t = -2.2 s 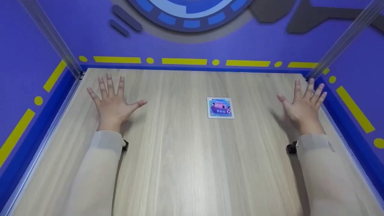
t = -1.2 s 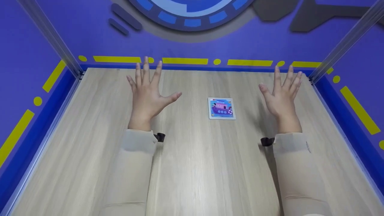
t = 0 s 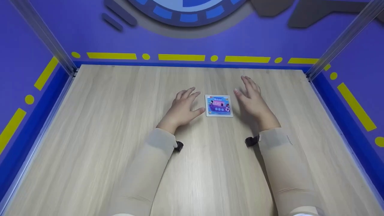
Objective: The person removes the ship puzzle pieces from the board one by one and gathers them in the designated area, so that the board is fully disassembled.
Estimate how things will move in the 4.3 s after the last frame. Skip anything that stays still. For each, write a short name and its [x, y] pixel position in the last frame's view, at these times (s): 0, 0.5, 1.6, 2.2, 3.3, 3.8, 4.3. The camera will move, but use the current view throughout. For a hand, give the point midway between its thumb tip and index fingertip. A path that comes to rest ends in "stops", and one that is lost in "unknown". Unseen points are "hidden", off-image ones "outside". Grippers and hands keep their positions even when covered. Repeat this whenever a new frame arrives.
left hand: [204, 102] [208, 107] [210, 114] [207, 116] stops
right hand: [241, 85] [235, 93] [228, 99] [220, 100] [210, 105] stops

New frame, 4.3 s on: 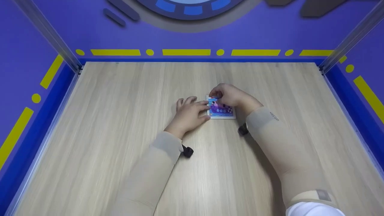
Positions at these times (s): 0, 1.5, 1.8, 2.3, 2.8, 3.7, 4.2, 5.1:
light blue corner puzzle piece with red and black marks: [212, 100] [212, 100] [212, 100] [212, 100] [212, 100] [212, 99] [213, 97] [238, 85]
right hand: [216, 102] [218, 104] [218, 104] [218, 104] [218, 104] [217, 100] [218, 98] [242, 84]

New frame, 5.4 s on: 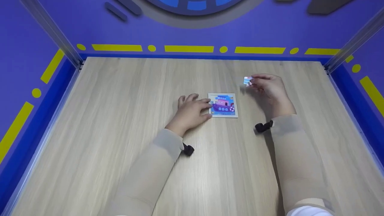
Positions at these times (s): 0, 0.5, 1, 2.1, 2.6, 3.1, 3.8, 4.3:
light blue corner puzzle piece with red and black marks: [248, 81] [254, 80] [257, 87] stops
right hand: [253, 81] [258, 81] [262, 86] [264, 87] [260, 84] [241, 83] [223, 96] [222, 102]

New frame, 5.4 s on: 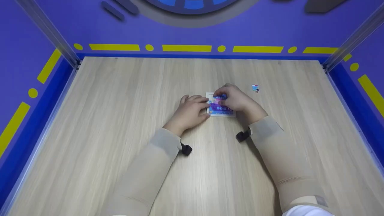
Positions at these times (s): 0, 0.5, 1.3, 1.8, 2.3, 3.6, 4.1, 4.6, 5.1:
blue and pink puzzle piece with ship cabin windows: [220, 97] [220, 96] [219, 97] [219, 97] [220, 97] [220, 94] [223, 88] [230, 83] [257, 76]
right hand: [219, 102] [220, 99] [223, 98] [224, 98] [225, 98] [226, 94] [229, 90] [238, 85] [263, 78]

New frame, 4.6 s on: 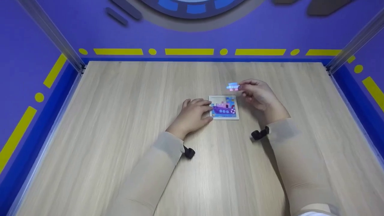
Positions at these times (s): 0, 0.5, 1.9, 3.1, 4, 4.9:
blue and pink puzzle piece with ship cabin windows: [233, 86] [260, 79] [272, 89] [271, 90] hidden [271, 91]
right hand: [240, 88] [266, 81] [279, 89] [274, 87] [245, 91] [234, 99]

